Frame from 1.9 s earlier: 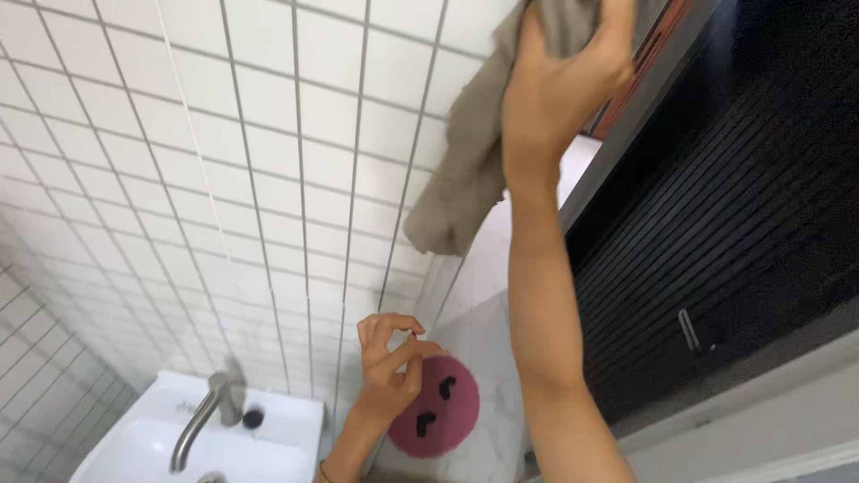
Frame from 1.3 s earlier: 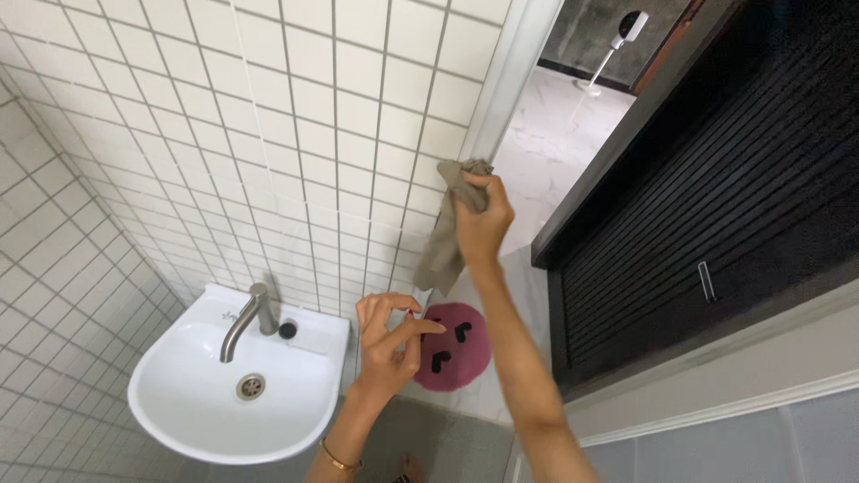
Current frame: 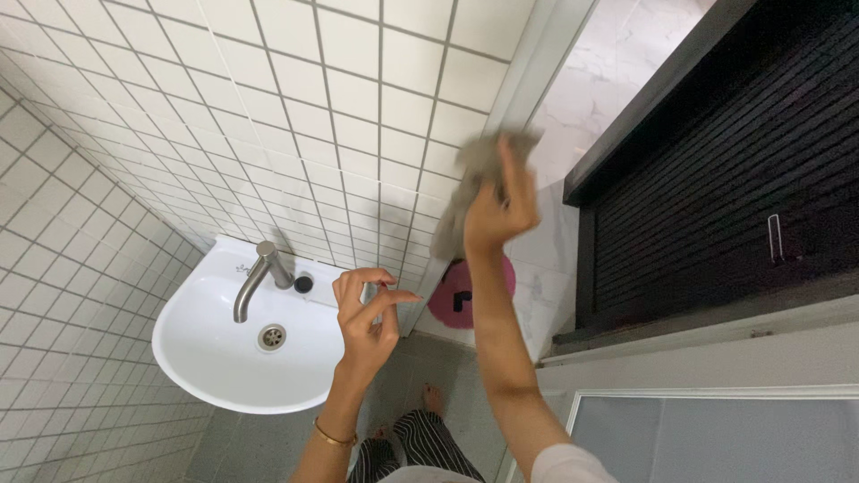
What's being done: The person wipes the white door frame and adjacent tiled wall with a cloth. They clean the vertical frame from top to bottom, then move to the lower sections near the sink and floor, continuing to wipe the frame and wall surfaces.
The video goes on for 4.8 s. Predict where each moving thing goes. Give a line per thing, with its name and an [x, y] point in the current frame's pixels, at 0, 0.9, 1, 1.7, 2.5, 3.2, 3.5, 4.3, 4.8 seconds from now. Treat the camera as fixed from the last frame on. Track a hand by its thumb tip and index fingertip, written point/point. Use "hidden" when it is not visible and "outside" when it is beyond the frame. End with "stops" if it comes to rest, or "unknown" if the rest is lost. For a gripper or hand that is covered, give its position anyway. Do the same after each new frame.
grey-brown cleaning cloth: [472, 181] [471, 183] [452, 224] [453, 224] [482, 230] [476, 246] [487, 241] [483, 218] [494, 272]
left hand: [390, 299]/[414, 296] [391, 298]/[413, 295] [391, 297]/[414, 294] [395, 299]/[418, 295] [433, 261]/[457, 255] [441, 253]/[465, 245] [442, 258]/[466, 250] [459, 242]/[465, 230] [474, 205]/[496, 222]
right hand: [492, 196]/[497, 159] [498, 172]/[508, 131] [474, 217]/[478, 186] [475, 222]/[476, 196] [490, 217]/[495, 185] [482, 251]/[481, 226] [495, 235]/[493, 209] [502, 213]/[501, 193] [495, 260]/[493, 243]

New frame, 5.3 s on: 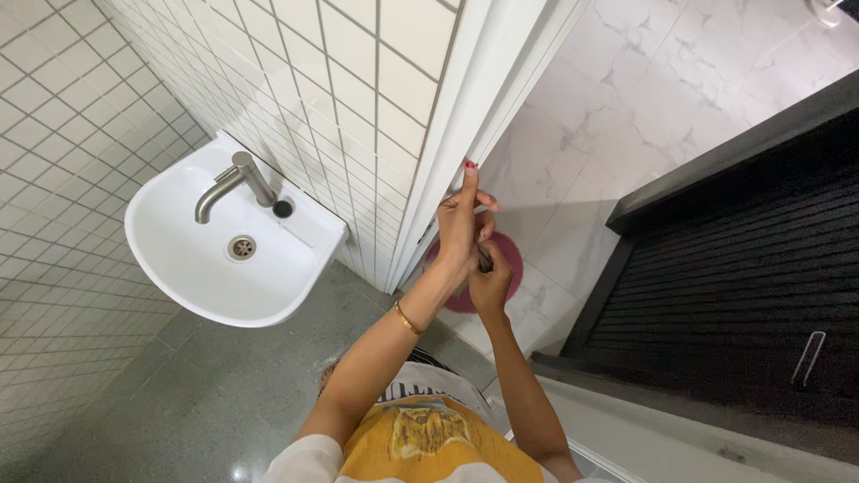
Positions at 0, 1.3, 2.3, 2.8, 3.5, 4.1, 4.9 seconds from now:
grey-brown cleaning cloth: [482, 259] [476, 264] [444, 258] [445, 260] [465, 232] stops
left hand: [468, 167]/[481, 209] [470, 170]/[489, 211] [439, 171]/[441, 211] [448, 172]/[447, 212] [453, 189]/[431, 193] [449, 185]/[433, 187] [450, 182]/[437, 185]
right hand: [470, 253]/[475, 248] [457, 256]/[465, 239] [459, 262]/[458, 237] [451, 259]/[451, 237] [470, 244]/[476, 220] stops

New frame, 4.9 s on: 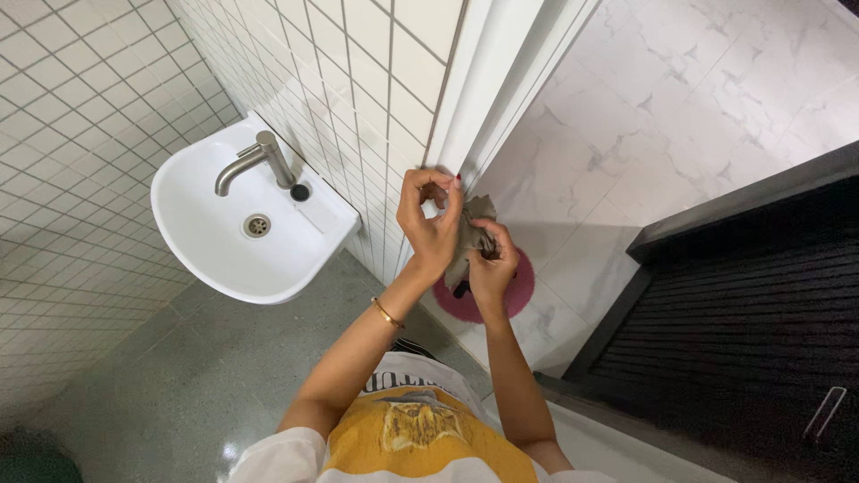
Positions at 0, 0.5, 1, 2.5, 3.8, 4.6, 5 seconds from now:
grey-brown cleaning cloth: [470, 236] [472, 237] [473, 242] [478, 229] [496, 152] [471, 156] [553, 71]
left hand: [456, 179]/[443, 181] [462, 164]/[449, 166] [462, 163]/[445, 167] [456, 172]/[439, 163] [419, 203]/[419, 190] [406, 211]/[414, 186] [401, 207]/[406, 188]
right hand: [473, 248]/[478, 222] [471, 248]/[476, 224] [467, 245]/[475, 226] [478, 236]/[493, 214] [486, 164]/[478, 146] [471, 184]/[498, 145] [595, 57]/[655, 12]

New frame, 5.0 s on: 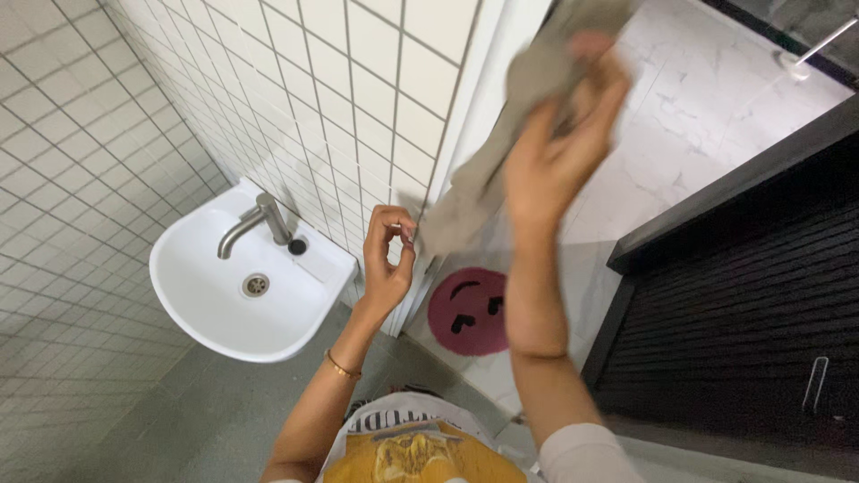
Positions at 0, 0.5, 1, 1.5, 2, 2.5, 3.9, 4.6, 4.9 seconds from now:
grey-brown cleaning cloth: [517, 114] [539, 97] [448, 243] [527, 114] [474, 214] [432, 267] [418, 254] [436, 289] [449, 295]
left hand: [407, 244]/[411, 227] [398, 245]/[402, 226] [398, 247]/[404, 228] [399, 247]/[406, 230] [382, 246]/[387, 233] [363, 253]/[375, 239] [333, 262]/[351, 254] [418, 253]/[403, 246] [421, 247]/[403, 245]
right hand: [548, 99]/[585, 61] [553, 115]/[591, 79] [448, 251]/[463, 234] [526, 124]/[568, 99] [451, 222]/[465, 215] [434, 260]/[439, 253] [449, 239]/[455, 238] [440, 275]/[447, 273] [461, 283]/[469, 284]

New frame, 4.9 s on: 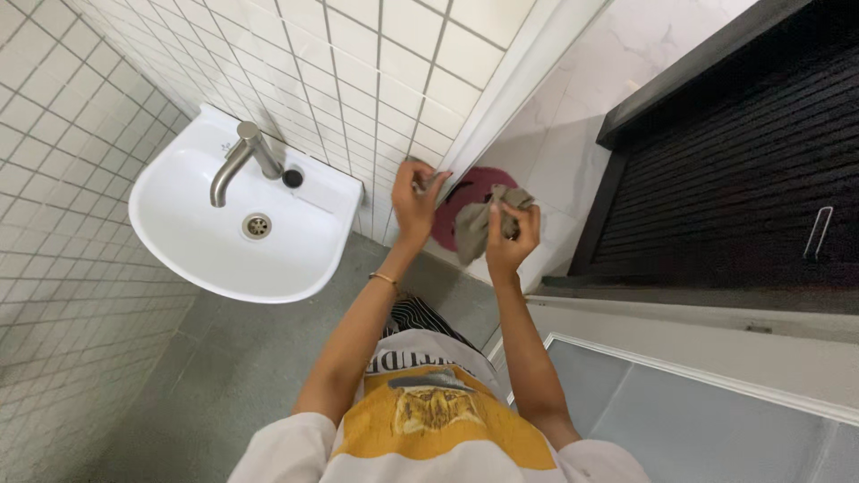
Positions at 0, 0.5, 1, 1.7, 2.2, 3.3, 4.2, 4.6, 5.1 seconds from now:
grey-brown cleaning cloth: [483, 221] [494, 235] [467, 219] [441, 216] [448, 213] [455, 216] [438, 223] [430, 234] [429, 231]
small metal scraper: [421, 184] hidden hidden [404, 198] [404, 207] [404, 210] [407, 211] [407, 212] [399, 203]
left hand: [447, 174]/[427, 175] [382, 215]/[376, 212] [413, 187]/[409, 186] [412, 192]/[404, 192] [410, 198]/[405, 199] [410, 199]/[409, 201] [412, 201]/[413, 204] stops
right hand: [494, 208]/[502, 208] [511, 226]/[520, 221] [496, 205]/[494, 201] [451, 202]/[456, 195] [456, 200]/[461, 196] [466, 195]/[474, 196] [452, 196]/[458, 201] [445, 207]/[450, 200] [448, 204]/[454, 195]

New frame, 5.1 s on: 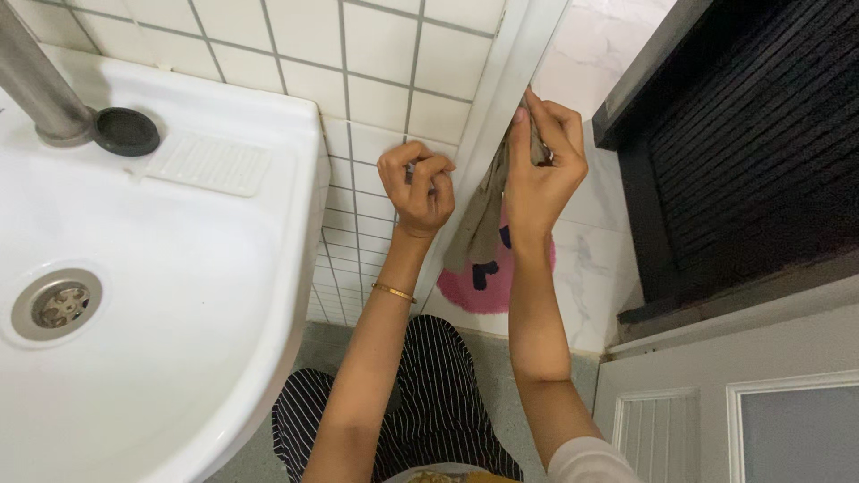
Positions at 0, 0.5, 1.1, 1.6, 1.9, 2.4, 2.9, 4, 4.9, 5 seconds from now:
grey-brown cleaning cloth: [491, 199] [490, 194] [495, 180] [490, 189] [486, 190] [496, 168] [499, 157] [520, 135] [480, 226] [486, 199]
right hand: [519, 116]/[527, 89] [533, 104]/[532, 94] [535, 81]/[549, 103] [516, 118]/[534, 88] [512, 122]/[540, 86] [562, 11]/[581, 24] [538, 50]/[553, 45] outside [480, 195]/[487, 187] [497, 159]/[505, 149]

